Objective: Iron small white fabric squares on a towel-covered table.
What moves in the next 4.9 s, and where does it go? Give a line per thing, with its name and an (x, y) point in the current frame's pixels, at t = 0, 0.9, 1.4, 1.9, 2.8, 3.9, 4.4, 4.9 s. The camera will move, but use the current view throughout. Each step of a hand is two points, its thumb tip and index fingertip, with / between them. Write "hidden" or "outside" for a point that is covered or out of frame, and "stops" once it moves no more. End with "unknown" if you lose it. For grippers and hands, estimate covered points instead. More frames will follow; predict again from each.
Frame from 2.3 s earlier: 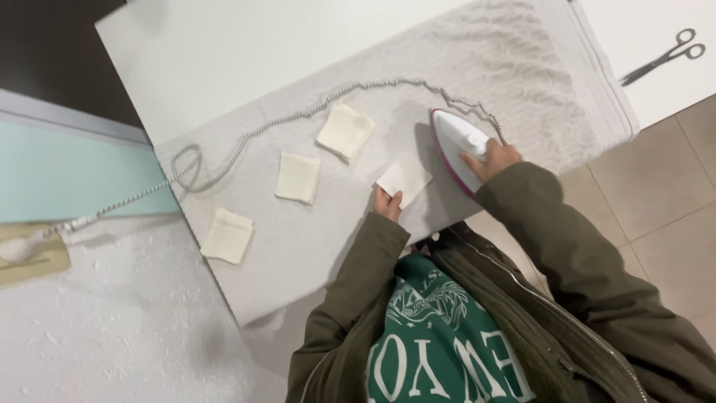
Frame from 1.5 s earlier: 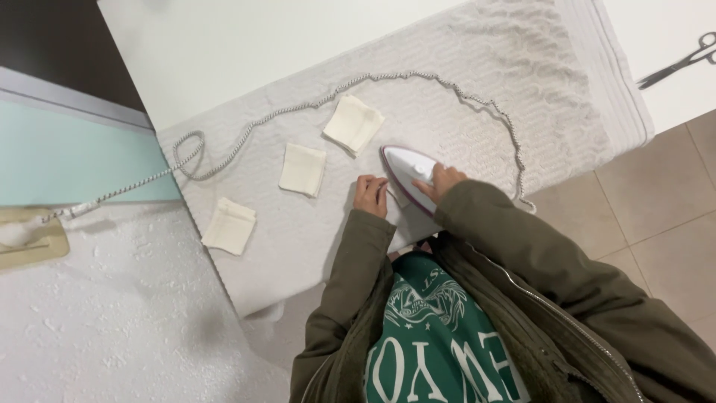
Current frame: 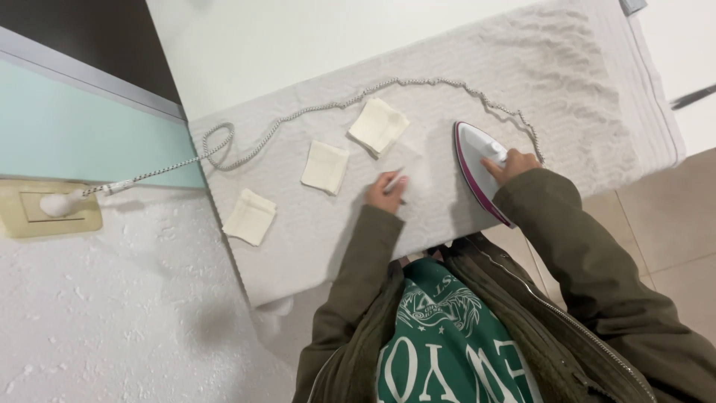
white and purple iron: (483, 166) (490, 168) (493, 164) (492, 159) (475, 161) (468, 170) (469, 166) (483, 161)
white fabric square: (401, 169) (329, 168) (308, 167) stops
white fabric square: (249, 216) (249, 216) (242, 211) (250, 206) (415, 183) (409, 184) (408, 180) (421, 181)
left hand: (405, 181)/(401, 176) (322, 167)/(318, 148) (285, 201)/(276, 192) (272, 215)/(266, 211) (394, 192)/(385, 181) (385, 189)/(387, 181) (393, 181)/(382, 165) (420, 184)/(412, 174)
right hand: (482, 161)/(508, 163) (486, 162)/(514, 166) (490, 157)/(519, 163) (489, 154)/(518, 160) (475, 163)/(502, 164) (469, 175)/(495, 171) (470, 171)/(497, 170) (485, 168)/(511, 164)

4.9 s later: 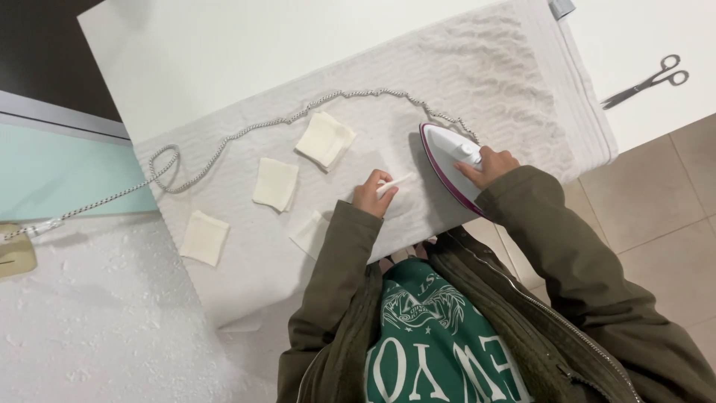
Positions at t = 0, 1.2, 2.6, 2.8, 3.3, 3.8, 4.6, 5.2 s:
white and purple iron: (453, 160) (394, 188) (389, 189) (399, 188) (401, 178) (403, 174) (432, 163) (389, 184)
white fabric square: (395, 185) hidden hidden hidden hidden (373, 202) stops
left hand: (395, 187)/(386, 178) (368, 222)/(370, 213) (355, 216)/(351, 208) (355, 217)/(352, 208) (378, 217)/(371, 196) (379, 217)/(372, 196) (379, 216)/(373, 195) (373, 214)/(369, 200)
right hand: (456, 167)/(481, 161) (396, 196)/(417, 184) (395, 198)/(418, 186) (400, 195)/(423, 185) (402, 186)/(427, 176) (404, 181)/(430, 173) (435, 170)/(460, 166) (393, 191)/(417, 181)

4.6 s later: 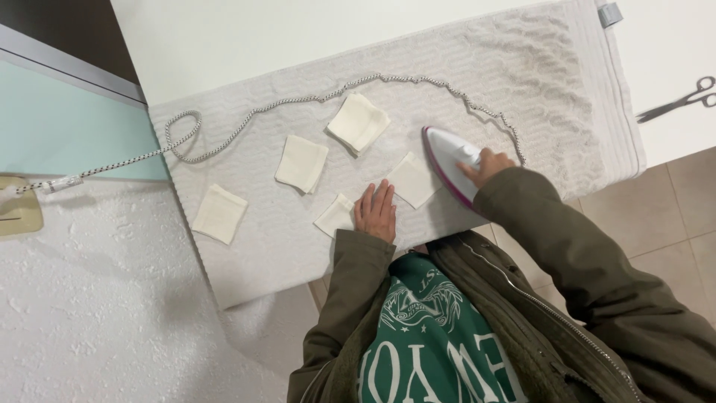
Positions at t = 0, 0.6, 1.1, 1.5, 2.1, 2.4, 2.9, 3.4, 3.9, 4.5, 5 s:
white and purple iron: (453, 160) (407, 177) (403, 173) (410, 175) (417, 168) (418, 162) (441, 172) (480, 176) (455, 177) (416, 171) (416, 179)
left hand: (394, 208)/(391, 186) (388, 206)/(385, 191) (388, 206)/(386, 192) (389, 206)/(387, 191) (390, 212)/(392, 185) (389, 212)/(391, 183) (397, 195)/(390, 179) (402, 168)/(391, 165) (417, 206)/(414, 188) (397, 207)/(394, 187) (379, 205)/(384, 189)
right hand: (456, 167)/(480, 166) (410, 184)/(434, 177) (410, 185)/(434, 176) (413, 181)/(438, 174) (419, 173)/(446, 168) (421, 171)/(449, 167) (444, 179)/(470, 177) (482, 184)/(508, 182) (460, 185)/(483, 180) (417, 181)/(442, 175) (418, 187)/(443, 182)

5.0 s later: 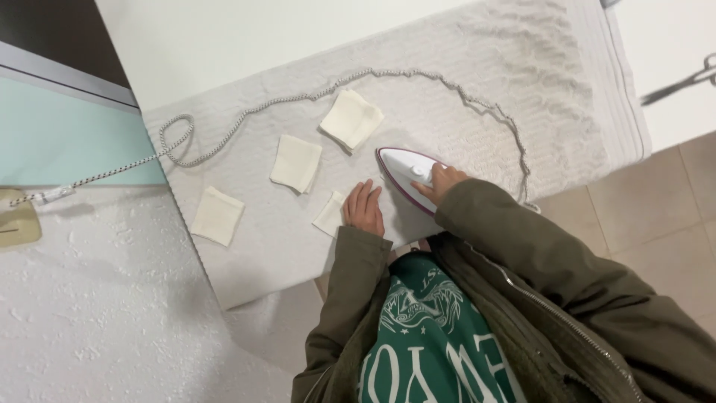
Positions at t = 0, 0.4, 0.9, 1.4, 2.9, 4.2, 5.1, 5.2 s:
white and purple iron: (409, 176) (403, 171) (410, 169) (436, 160) (461, 147) (409, 174) (409, 176) (405, 169)
white fabric square: (393, 174) (393, 174) (393, 174) (405, 176) (296, 163) stops
white fabric square: (332, 215) (332, 215) (332, 215) (332, 215) (332, 215) (399, 196) (395, 192) (395, 192)
left hand: (373, 203)/(377, 187) (375, 202)/(378, 185) (374, 203)/(377, 187) (392, 176)/(377, 171) (283, 153)/(270, 138) (384, 188)/(370, 174) (378, 196)/(375, 188) (377, 196)/(373, 191)
right hand: (412, 184)/(437, 178) (407, 182)/(432, 176) (412, 178)/(437, 172) (441, 164)/(468, 160) (462, 147)/(489, 149) (411, 185)/(433, 172) stops

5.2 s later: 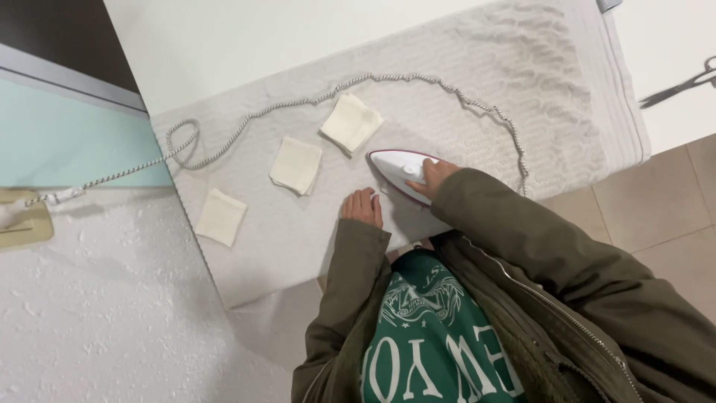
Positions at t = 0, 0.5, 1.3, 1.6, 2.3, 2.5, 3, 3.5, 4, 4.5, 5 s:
white and purple iron: (403, 174) (397, 183) (400, 189) (397, 187) (396, 184) (393, 185) (398, 185) (403, 186) (397, 173) (403, 173) (407, 173)
left hand: (375, 200)/(371, 195) (374, 201)/(372, 196) (373, 205)/(372, 198) (373, 206)/(372, 197) (371, 206)/(370, 201) (373, 206)/(371, 202) (371, 207)/(369, 201) (370, 206)/(368, 202) (383, 213)/(384, 200) (387, 219)/(396, 202) (385, 219)/(397, 201)

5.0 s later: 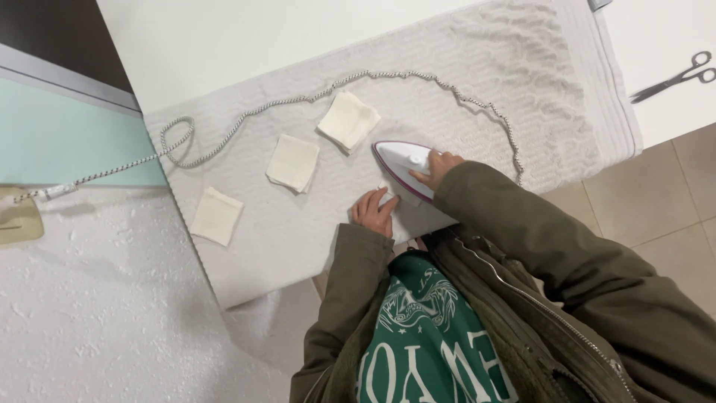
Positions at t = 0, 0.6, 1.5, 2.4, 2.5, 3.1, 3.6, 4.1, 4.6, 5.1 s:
white and purple iron: (407, 168) (407, 164) (414, 160) (468, 151) (469, 152) (409, 158) (406, 166) (406, 171) (405, 170) (439, 156)
white fabric square: (394, 195) (403, 190) (403, 190) (383, 150) (382, 156) (399, 185) hidden hidden hidden (402, 168)
left hand: (385, 215)/(396, 197) (399, 218)/(405, 202) (396, 209)/(403, 197) (396, 167)/(389, 162) (403, 173)/(396, 162) (390, 192)/(391, 179) (384, 197)/(377, 181) (383, 194)/(373, 177) (382, 193)/(372, 176) (388, 169)/(374, 162)
right hand: (410, 173)/(434, 162) (411, 171)/(436, 161) (418, 169)/(443, 162) (472, 162)/(497, 156) (470, 161)/(496, 156) (413, 166)/(437, 161) (410, 175)/(433, 170) (407, 177)/(430, 170) (408, 174)/(431, 166) (443, 161)/(466, 158)

